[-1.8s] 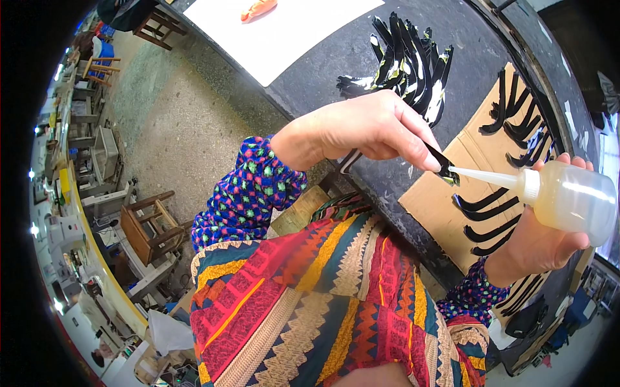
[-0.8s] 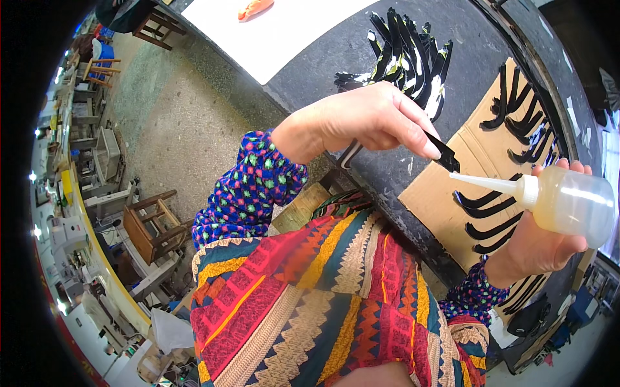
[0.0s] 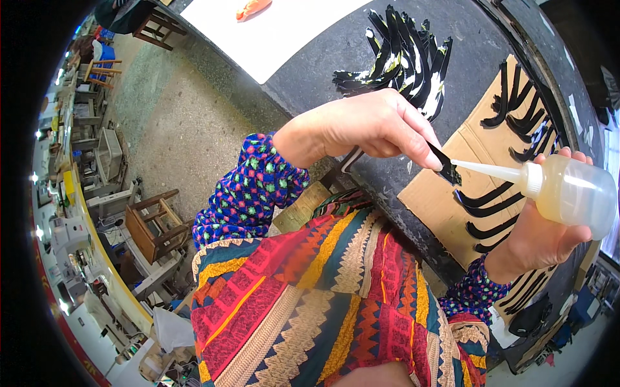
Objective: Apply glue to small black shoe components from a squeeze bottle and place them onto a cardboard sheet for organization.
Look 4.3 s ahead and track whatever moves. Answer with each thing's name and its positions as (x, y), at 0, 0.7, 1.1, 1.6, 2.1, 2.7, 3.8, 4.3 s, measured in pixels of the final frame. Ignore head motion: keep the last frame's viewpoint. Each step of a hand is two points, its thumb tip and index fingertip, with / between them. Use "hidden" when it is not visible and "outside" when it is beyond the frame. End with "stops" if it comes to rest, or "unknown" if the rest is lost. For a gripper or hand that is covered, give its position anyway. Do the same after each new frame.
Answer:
translucent glue squeeze bottle: (566, 191) (563, 197) (560, 202) (547, 220) (544, 263) (545, 262) (543, 233) (543, 239)
curved black shoe strip: (435, 155) (435, 151) (436, 150) (449, 152) (461, 188) (488, 188) stops
left hand: (432, 164)/(435, 163) (432, 161)/(436, 159) (431, 159)/(436, 158) (441, 152)/(446, 154) (485, 169)/(487, 171) (443, 76)/(430, 58) (384, 27)/(372, 19) (397, 10)/(387, 13)
right hand: (588, 236)/(585, 161) (582, 241)/(583, 169) (580, 246)/(582, 174) (563, 250)/(562, 198) (552, 285)/(557, 255) (552, 283)/(558, 254) (554, 258)/(556, 220) (552, 263)/(555, 226)

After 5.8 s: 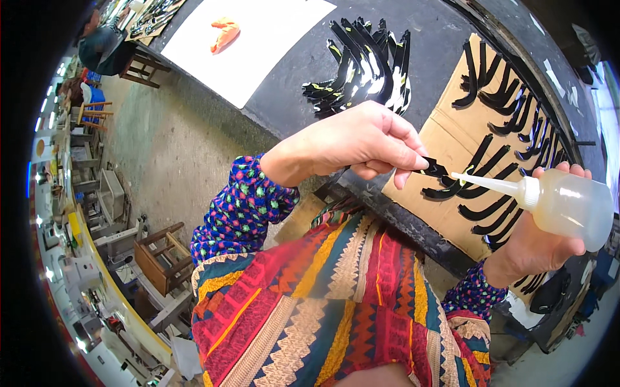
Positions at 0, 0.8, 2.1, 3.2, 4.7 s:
translucent glue squeeze bottle: (562, 202) hidden (553, 190) hidden (548, 189)
curved black shoe strip: (424, 164) (415, 163) (398, 165) (392, 161) (396, 163)
left hand: (421, 159)/(420, 163) (423, 160)/(423, 166) (424, 172)/(427, 177) (423, 167)/(426, 170) (426, 173)/(430, 177)

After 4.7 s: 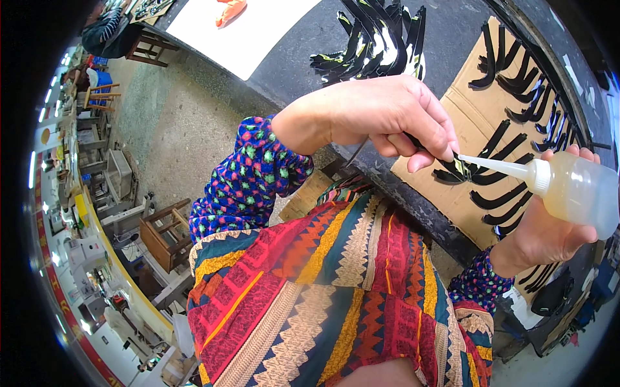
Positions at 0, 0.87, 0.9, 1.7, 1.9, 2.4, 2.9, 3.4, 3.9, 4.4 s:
translucent glue squeeze bottle: (570, 188) (570, 189) (570, 189) (569, 192) (569, 193) (564, 199) (563, 247) (563, 239) (565, 220) (577, 207)
curved black shoe strip: (417, 140) (414, 137) (414, 138) (414, 134) (414, 136) (419, 123) (463, 145) (469, 132) stops
curved black shoe strip: hidden hidden hidden hidden hidden hidden hidden hidden (356, 30) (408, 89)
left hand: (447, 155)/(450, 160) (446, 150)/(451, 156) (446, 150)/(450, 155) (448, 146)/(451, 154) (447, 146)/(450, 154) (447, 131)/(450, 137) (483, 116)/(487, 116) (405, 34)/(393, 19) (357, 14)/(346, 11) (432, 88)/(453, 80)
right hand: (595, 236)/(593, 157) (592, 237)/(592, 160) (592, 237)/(591, 160) (590, 240)/(590, 162) (587, 244)/(588, 164) (584, 244)/(582, 167) (569, 276)/(577, 236) (569, 266)/(575, 228) (577, 250)/(579, 207) (591, 245)/(590, 184)

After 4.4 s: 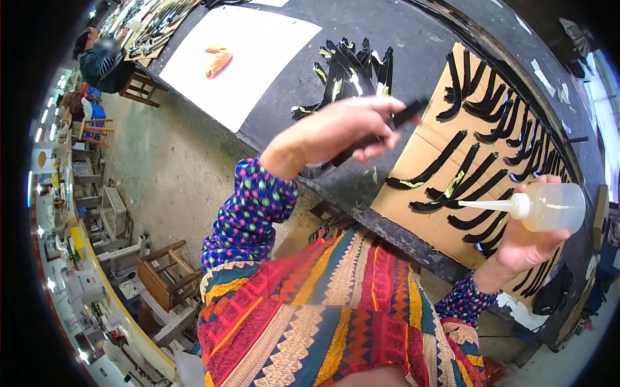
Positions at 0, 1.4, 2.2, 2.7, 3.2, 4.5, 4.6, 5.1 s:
translucent glue squeeze bottle: (547, 207) (542, 202) (544, 201) (544, 195) (541, 194) (539, 197) stops
curved black shoe strip: (373, 136) (404, 177) (406, 179) (410, 186) (409, 186) (407, 179) stops
left hand: (393, 133)/(412, 121) (404, 187)/(407, 185) (405, 188)/(408, 188) (408, 193)/(411, 193) (408, 195)/(412, 195) (403, 187)/(408, 186) (403, 185)/(408, 185) (402, 182)/(406, 181)
right hand: (566, 237)/(559, 181) (563, 246)/(563, 165) (566, 245)/(566, 164) (565, 237)/(563, 161) (565, 238)/(561, 156) (560, 239)/(557, 162) stops

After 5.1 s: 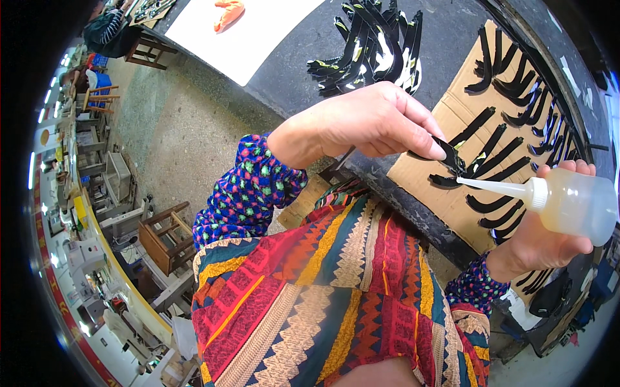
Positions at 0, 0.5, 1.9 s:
curved black shoe strip: (442, 148) (442, 161) (443, 148)
left hand: (436, 154)/(439, 154) (438, 169)/(442, 167) (440, 151)/(442, 152)

